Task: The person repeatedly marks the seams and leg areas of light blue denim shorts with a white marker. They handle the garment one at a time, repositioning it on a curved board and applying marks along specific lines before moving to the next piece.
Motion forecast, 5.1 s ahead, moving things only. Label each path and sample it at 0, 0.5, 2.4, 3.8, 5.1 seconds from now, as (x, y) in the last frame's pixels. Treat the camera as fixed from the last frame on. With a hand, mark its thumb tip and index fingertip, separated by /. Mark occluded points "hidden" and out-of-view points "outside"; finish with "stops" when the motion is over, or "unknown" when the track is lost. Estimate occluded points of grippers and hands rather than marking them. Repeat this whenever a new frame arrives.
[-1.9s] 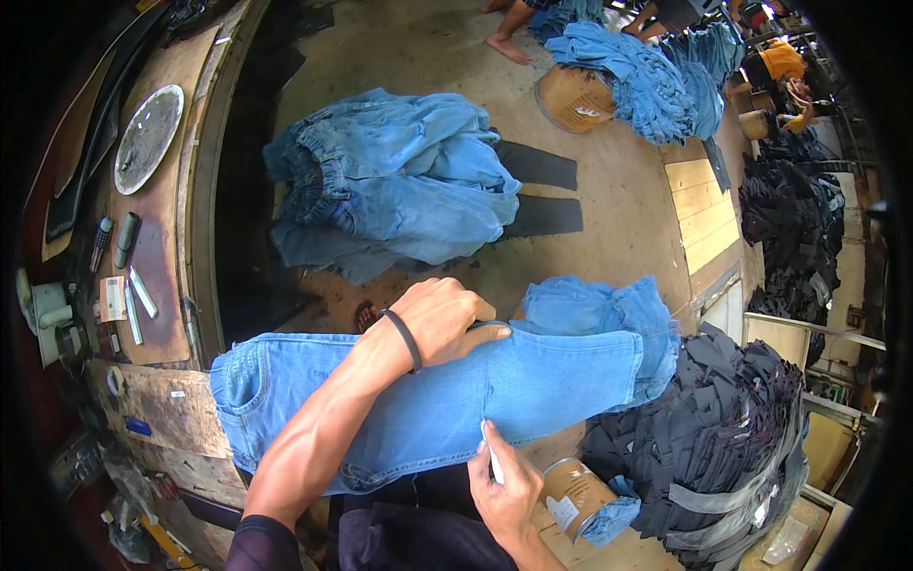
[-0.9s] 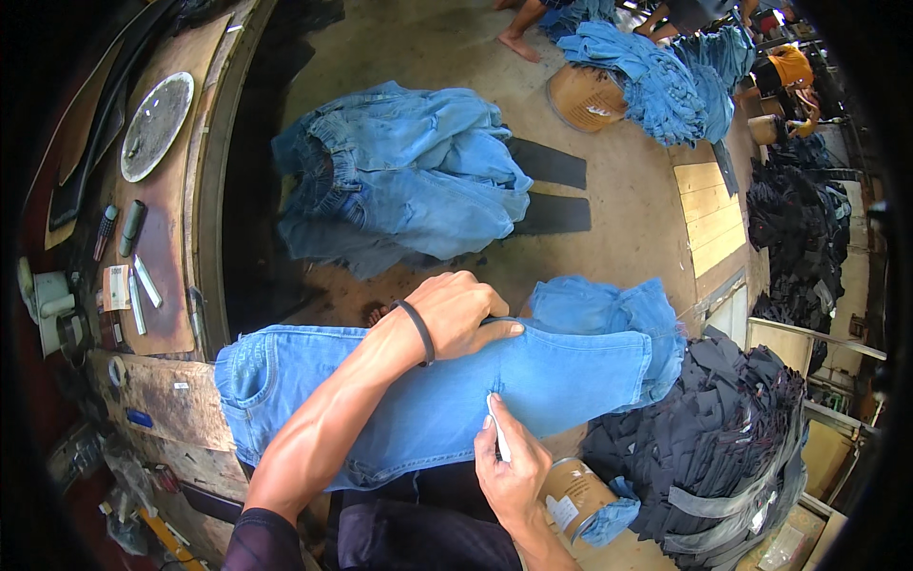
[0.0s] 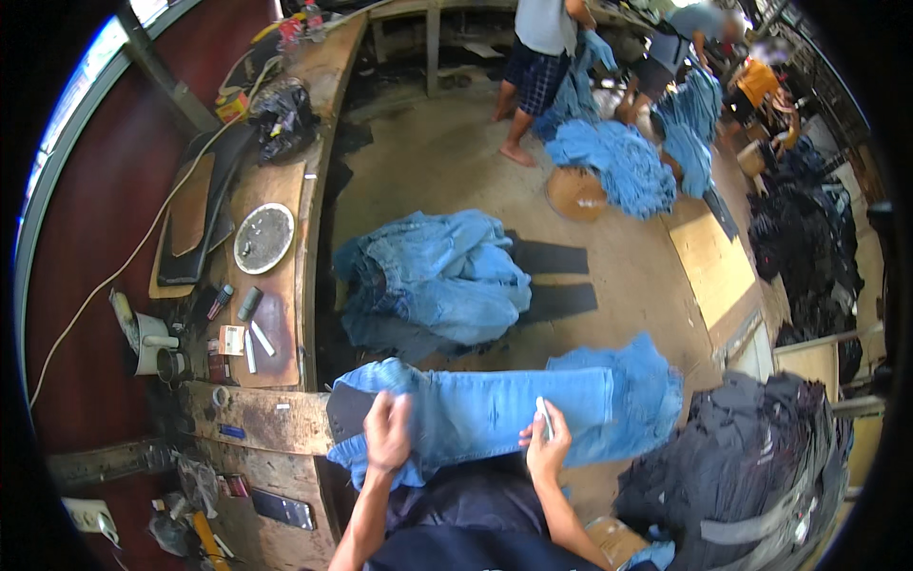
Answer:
white marker tool: (545, 417) (547, 411) (531, 436) (539, 410) (474, 431)
light blue denim pants: (468, 413) (493, 409) (510, 416) (484, 411) (445, 415)
left hand: (398, 407)/(394, 423) (473, 432)/(468, 423) (483, 450)/(491, 443) (437, 409)/(437, 409) (385, 437)/(395, 414)
right hand: (538, 417)/(540, 405) (545, 406)/(544, 401) (510, 431)/(515, 440) (523, 402)/(533, 406) (464, 422)/(471, 420)

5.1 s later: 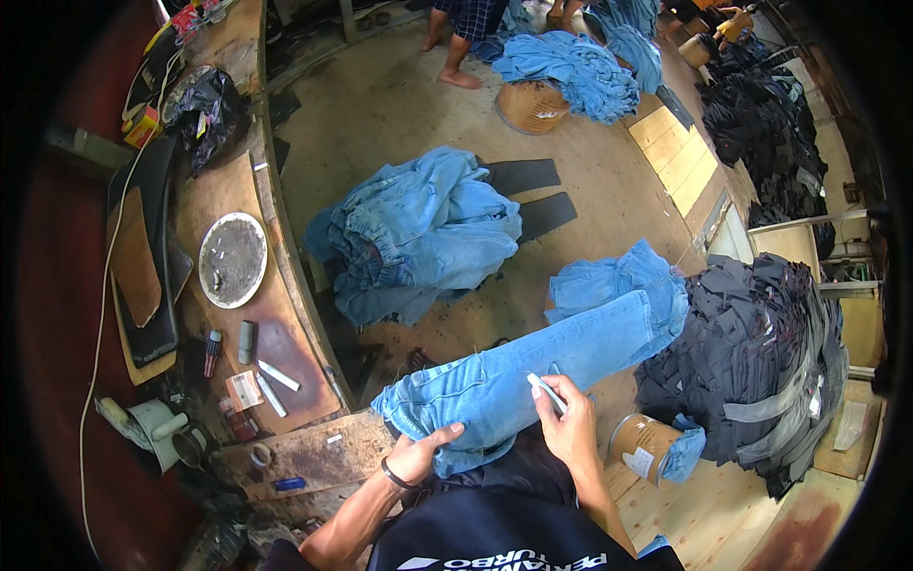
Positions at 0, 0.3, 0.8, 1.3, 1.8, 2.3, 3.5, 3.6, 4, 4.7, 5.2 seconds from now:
white marker tool: (548, 393) (519, 417) (473, 456) (519, 427) (488, 437) (473, 449) (652, 327) (661, 311) (717, 212) (581, 380) (561, 383)
light blue denim pants: (506, 383) (511, 381) (509, 382) (505, 383) (507, 382) (509, 381) (516, 369) (526, 362) (631, 276) (522, 364) (531, 356)
left hand: (458, 429)/(453, 398) (454, 429)/(460, 413) (447, 430)/(461, 432) (449, 437)/(457, 426) (458, 437)/(462, 416) (455, 450)/(465, 433) (435, 445)/(434, 438) (448, 431)/(447, 427) (572, 314)/(561, 303) (425, 401)/(409, 404) (545, 279)/(513, 300)
right hand: (537, 387)/(540, 382) (509, 416)/(511, 402) (472, 465)/(468, 443) (498, 432)/(499, 424) (484, 445)/(485, 420) (473, 455)/(475, 428) (636, 315)/(640, 318) (653, 303)/(653, 309) (709, 205)/(705, 201) (572, 390)/(575, 372) (554, 382)/(551, 361)

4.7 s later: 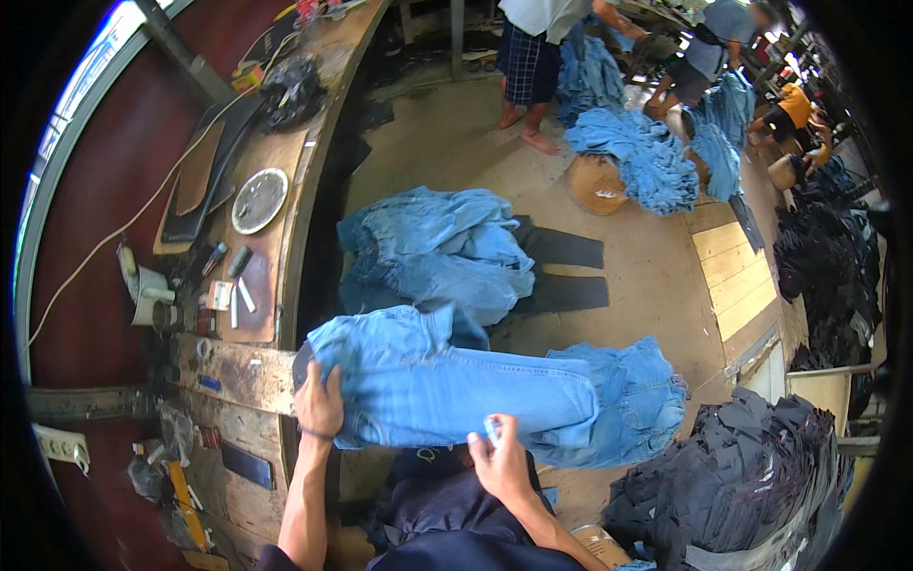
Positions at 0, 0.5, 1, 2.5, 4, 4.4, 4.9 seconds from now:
white marker tool: (494, 431) (466, 421) (464, 412) (476, 426) (503, 417) stops
light blue denim pants: (442, 388) (479, 401) (491, 395) (499, 399) (474, 386) stops
left hand: (336, 370)/(323, 367) (495, 316)/(464, 329) (491, 308)/(472, 317) (487, 308)/(469, 319) (463, 423)/(469, 429) (459, 431)/(462, 435) (454, 443)/(462, 440)
right hand: (478, 437)/(492, 420) (462, 419)/(464, 394) (462, 405)/(460, 381) (471, 421)/(470, 396) (485, 409)/(496, 419) (487, 410)/(496, 425) (493, 410)/(502, 423)

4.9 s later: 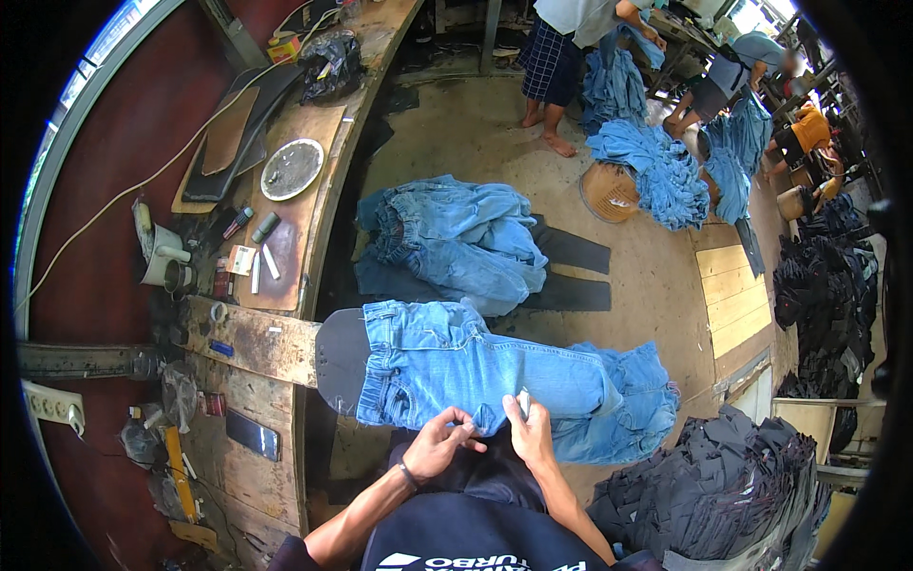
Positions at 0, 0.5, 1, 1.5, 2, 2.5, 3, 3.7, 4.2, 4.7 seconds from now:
white marker tool: (524, 404) (616, 371) (740, 394) (632, 325) (630, 404) (669, 462) (667, 439) (693, 437) (631, 398) (547, 347)
light blue denim pants: (474, 371) (472, 369) (628, 384) (497, 244) (468, 241) stops
light blue denim pants with drawstrings: (635, 403) (635, 403) (635, 403) (635, 403) (627, 389) (671, 401) (649, 405) (656, 417) (578, 384) (467, 349)
left hand: (470, 423)/(476, 421) (390, 363)/(366, 347) (654, 337)/(636, 345) (448, 221)/(424, 205) (478, 372)/(473, 344) (626, 443)/(624, 428) (615, 448)/(626, 419) (653, 443)/(647, 436) (487, 427)/(484, 422) (453, 410)/(462, 373)
right hand: (509, 394)/(515, 407) (593, 365)/(603, 371) (733, 385)/(735, 396) (623, 318)/(620, 324) (623, 405)/(635, 399) (652, 442)/(654, 443) (661, 423)/(656, 446) (681, 425)/(675, 447) (551, 368)/(565, 356) (541, 342)/(545, 334)

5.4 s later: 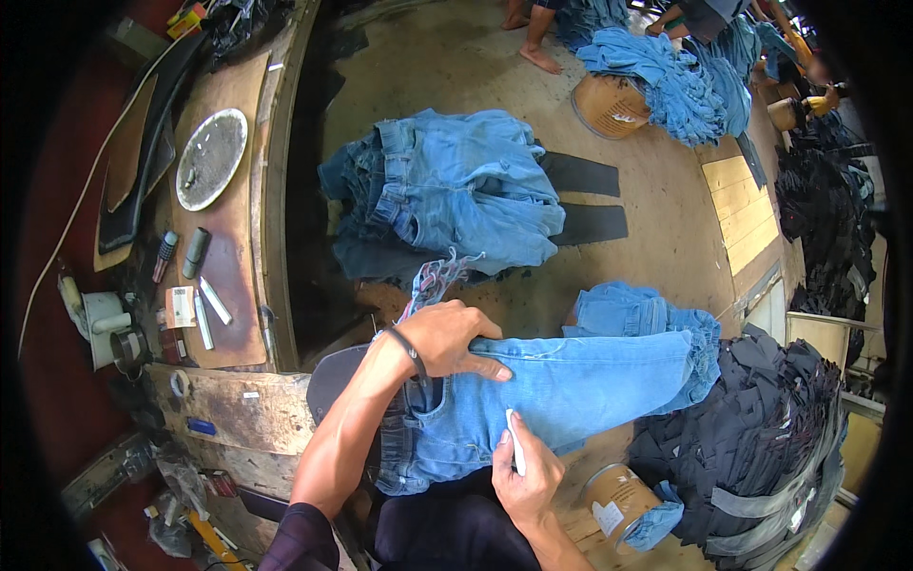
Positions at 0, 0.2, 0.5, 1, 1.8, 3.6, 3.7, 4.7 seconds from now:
white marker tool: (516, 441) (503, 416) (507, 409) (511, 409) (515, 414) (514, 430) (514, 434) (522, 421)
light blue denim pants with drawstrings: (528, 395) (517, 389) (515, 385) (514, 385) (512, 383) (516, 390) (517, 390) (526, 379)
left hand: (510, 379)/(484, 348) (511, 369)/(486, 353) (514, 364)/(482, 354) (514, 359)/(481, 354) (511, 356)/(479, 355) (515, 367)/(491, 356) (516, 366)/(492, 356) (514, 353)/(488, 352)
right hand: (508, 431)/(518, 409) (498, 410)/(504, 381) (500, 406)/(505, 374) (501, 406)/(506, 376) (502, 409)/(511, 380) (507, 426)/(512, 402) (507, 426)/(512, 402) (511, 415)/(517, 391)

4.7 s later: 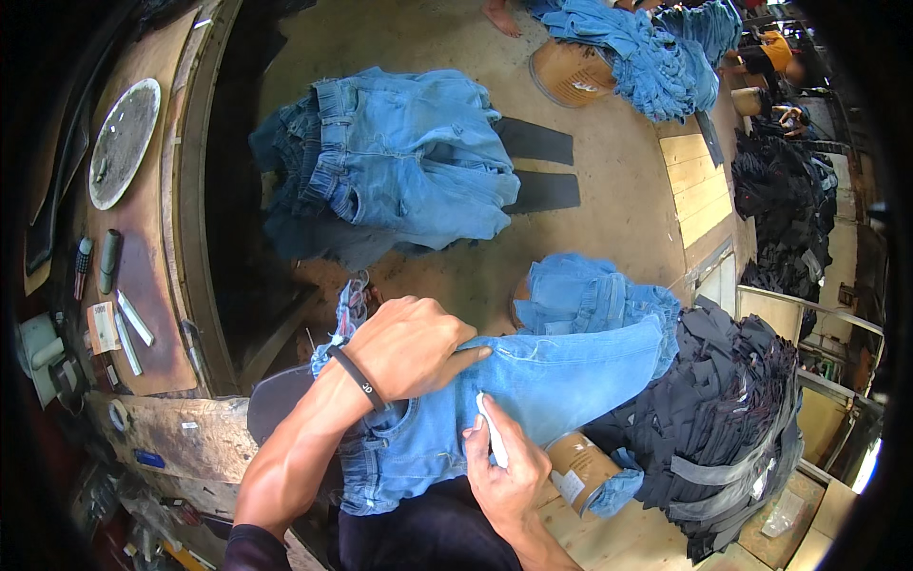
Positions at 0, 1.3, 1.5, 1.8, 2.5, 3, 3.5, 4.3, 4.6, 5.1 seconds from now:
white marker tool: (492, 430) (501, 434) (609, 406) (540, 397) (544, 394) (547, 406) (545, 407) (552, 421) (544, 399) (542, 423)
light blue denim pants with drawstrings: (499, 393) (499, 394) (516, 395) (476, 396) (476, 397) (477, 397) (475, 397) (478, 396) (472, 396) (469, 396)
left hand: (480, 356)/(448, 352) (470, 357)/(443, 351) (514, 415)/(504, 367) (412, 425)/(357, 361) (548, 333)/(508, 327) (550, 325)/(517, 317) stops
right hand: (479, 423)/(486, 397) (485, 430)/(498, 402) (594, 400)/(609, 378) (539, 396)/(549, 374) (534, 389)/(544, 362) (537, 407)/(548, 383) (535, 411)/(545, 386) (538, 416)/(548, 391) (533, 398)/(542, 372) (532, 416)/(541, 391)

